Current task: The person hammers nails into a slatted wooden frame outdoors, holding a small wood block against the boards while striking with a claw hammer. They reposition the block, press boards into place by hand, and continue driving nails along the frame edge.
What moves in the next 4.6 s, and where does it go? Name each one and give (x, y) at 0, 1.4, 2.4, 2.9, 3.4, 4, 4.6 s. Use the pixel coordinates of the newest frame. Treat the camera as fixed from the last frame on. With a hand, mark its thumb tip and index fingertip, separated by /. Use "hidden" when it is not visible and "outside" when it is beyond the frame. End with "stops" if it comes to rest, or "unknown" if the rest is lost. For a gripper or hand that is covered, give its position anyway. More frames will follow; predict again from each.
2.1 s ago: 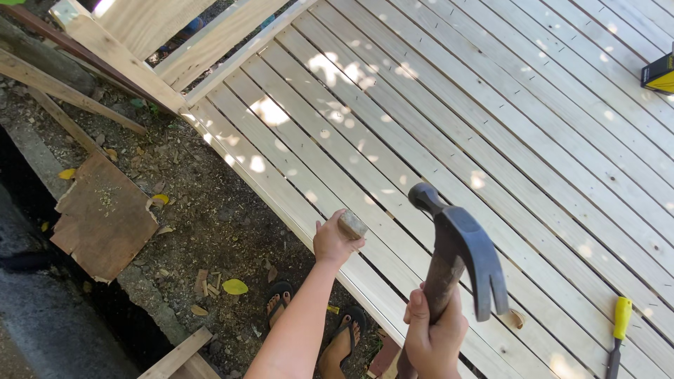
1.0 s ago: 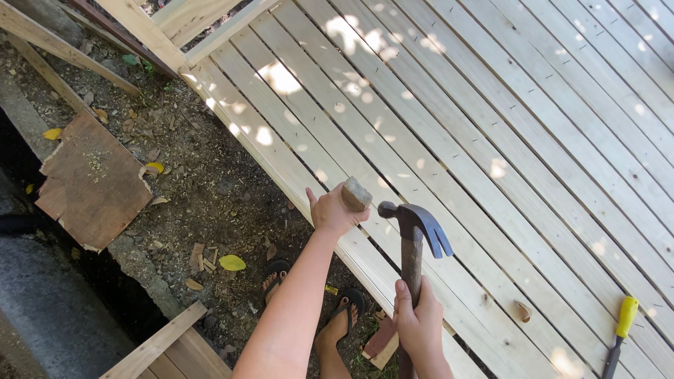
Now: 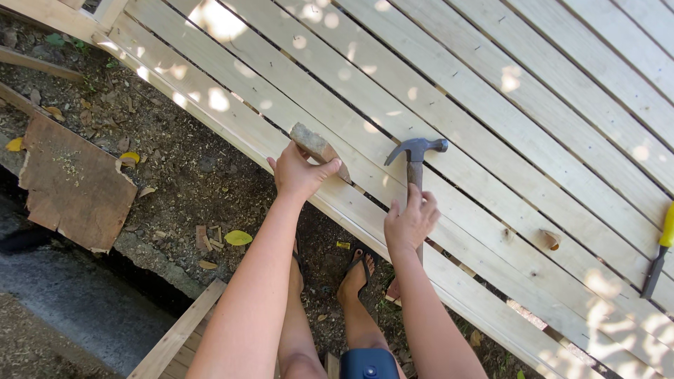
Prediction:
claw hammer with wooden handle: (415, 195) (428, 193) (429, 222) (406, 234) (418, 232) (443, 239) (390, 252)
wedge-shaped wood block: (318, 149) (333, 146) (345, 170) (347, 171) (346, 164) (344, 169) (348, 163)
left hand: (343, 162)/(320, 144) (358, 163)/(332, 143) (365, 182)/(343, 152) (371, 186)/(343, 149) (368, 179)/(339, 144) (364, 184)/(338, 149) (366, 180)/(346, 149)
right hand: (398, 199)/(413, 182) (364, 183)/(370, 187) (411, 230)/(420, 231) (406, 261)/(412, 259) (413, 256)/(415, 260) (419, 260)/(422, 252) (380, 269)/(389, 263)

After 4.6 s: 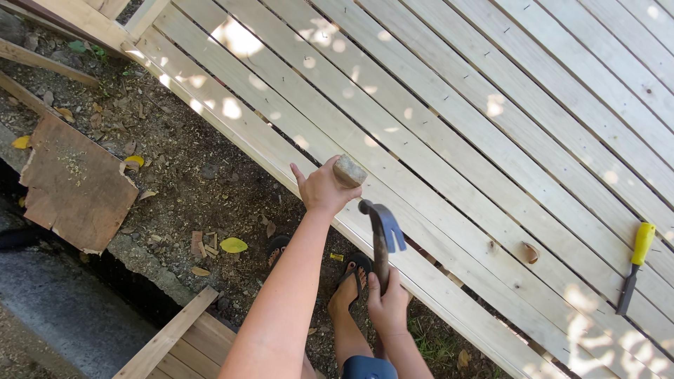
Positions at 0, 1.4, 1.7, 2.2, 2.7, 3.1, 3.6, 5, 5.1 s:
claw hammer with wooden handle: (381, 258) (371, 253) (353, 251) (361, 256) (364, 260) (392, 276) (386, 241) (271, 132) (265, 118)
wedge-shaped wood block: (348, 174) (345, 170) (345, 170) (342, 170) (340, 171) (346, 170) (294, 195) (222, 87) (229, 85)
left hand: (362, 189)/(346, 160) (360, 185)/(342, 158) (359, 185)/(341, 162) (358, 186)/(342, 162) (356, 185)/(337, 161) (367, 186)/(340, 151) (317, 200)/(289, 173) (241, 101)/(223, 68) (248, 100)/(228, 66)
right hand: (372, 273)/(380, 268) (354, 266)/(360, 266) (345, 259)/(352, 264) (352, 261)/(358, 267) (355, 256)/(356, 265) (385, 277)/(381, 287) (374, 244)/(377, 252) (257, 152)/(263, 162) (245, 144)/(258, 152)

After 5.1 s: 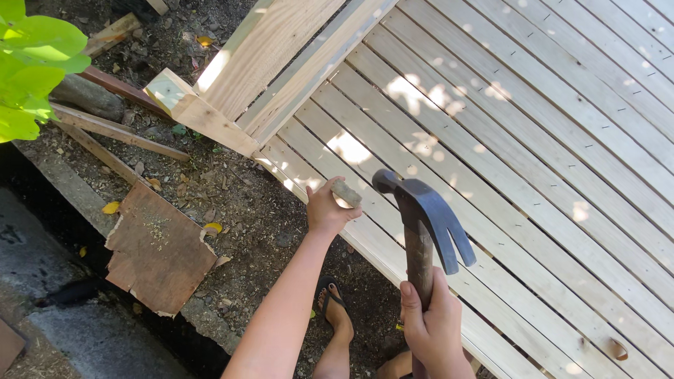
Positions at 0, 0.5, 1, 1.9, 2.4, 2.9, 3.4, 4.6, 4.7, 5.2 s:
claw hammer with wooden handle: (419, 258) (421, 256) (397, 249) (405, 250) (390, 283) (393, 288) (495, 262) (401, 268) (389, 275) (362, 277)
wedge-shaped wood block: (345, 196) (363, 193) stops
right hand: (405, 283)/(410, 286) (401, 270)/(412, 257) (390, 255)/(397, 256) (397, 256)/(404, 263) (390, 270)/(383, 280) (389, 274)/(385, 285) (439, 275)/(441, 261) (388, 273)/(390, 283) (379, 277)/(381, 287) (358, 275)/(354, 281)

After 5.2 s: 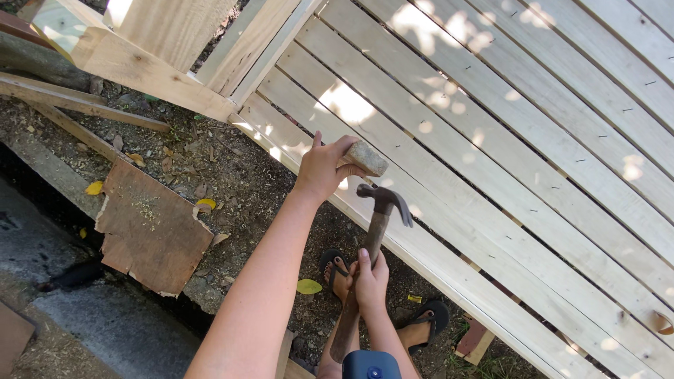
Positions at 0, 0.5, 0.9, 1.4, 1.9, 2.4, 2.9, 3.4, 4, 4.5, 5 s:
claw hammer with wooden handle: (370, 253) (363, 264) (385, 257) (399, 248) (392, 251) (378, 240) (379, 241) (419, 245) (413, 241) (486, 274) (580, 295)
wedge-shaped wood block: (363, 161) (364, 162) (366, 161) (376, 157) (377, 155) (379, 153) (374, 150) (365, 152) (350, 139) (334, 213) (427, 210)
left hand: (365, 169)/(356, 140) (365, 170)/(357, 141) (366, 169)/(359, 141) (366, 165)/(364, 138) (367, 165)/(364, 136) (363, 159)/(366, 134) (363, 159)/(363, 128) (384, 165)/(357, 135) (402, 141)/(365, 104) (375, 219)/(338, 199) (495, 223)/(432, 181)
right hand: (364, 250)/(361, 257) (370, 249)/(359, 254) (379, 252)/(374, 260) (377, 259)/(379, 261) (369, 257)/(380, 251) (371, 248)/(386, 246) (370, 248)/(382, 251) (408, 247)/(422, 256) (406, 234)/(408, 238) (471, 285)/(478, 283) (557, 288)/(553, 294)

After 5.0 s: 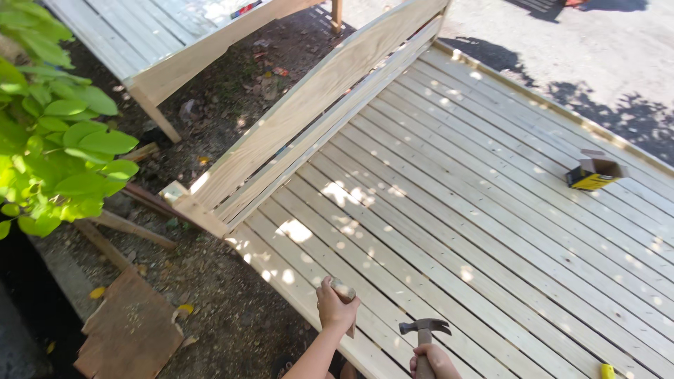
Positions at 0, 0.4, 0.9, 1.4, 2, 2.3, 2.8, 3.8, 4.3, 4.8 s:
claw hammer with wooden handle: (424, 350) (445, 353) (443, 371) outside outside outside outside outside outside outside
wedge-shaped wood block: (344, 302) (391, 272) stops
left hand: (361, 295)/(330, 272) (380, 222)/(374, 215) (325, 314)/(320, 301) (343, 343)/(343, 331) outside outside outside outside outside outside
right hand: (411, 345)/(411, 351) (425, 338)/(424, 344) (443, 347)/(432, 348) outside outside outside outside outside outside outside

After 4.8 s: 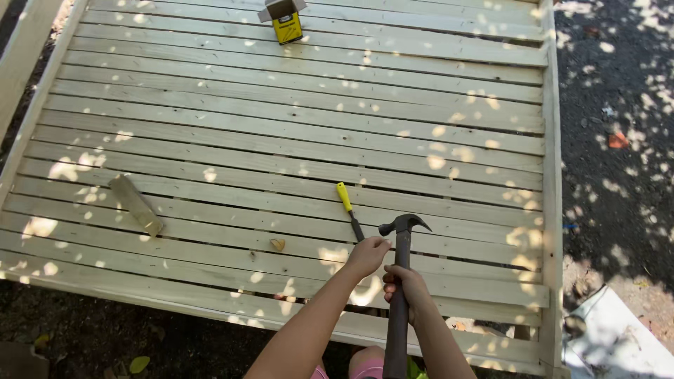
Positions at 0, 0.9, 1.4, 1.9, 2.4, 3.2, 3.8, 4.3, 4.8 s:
claw hammer with wooden handle: (400, 282) (229, 234) (225, 222) (224, 218) (241, 225) (352, 213) (381, 267) (422, 308) (438, 321)
wedge-shaped wood block: (137, 204) (137, 204) (139, 203) (147, 211) (167, 203) (293, 171) (344, 222) (412, 247) (430, 246)
left hand: (391, 240)/(389, 246) (194, 226)/(200, 227) (165, 218)/(156, 220) (173, 212)/(145, 219) (190, 226)/(181, 213) (310, 165)/(307, 159) (366, 233)/(360, 230) (425, 256)/(415, 250) (439, 250)/(430, 239)
right hand: (390, 264)/(391, 269) (220, 242)/(224, 242) (216, 208)/(220, 216) (213, 210)/(221, 216) (231, 215)/(232, 223) (345, 198)/(341, 204) (378, 248)/(369, 253) (428, 287)/(425, 290) (442, 298)/(446, 296)

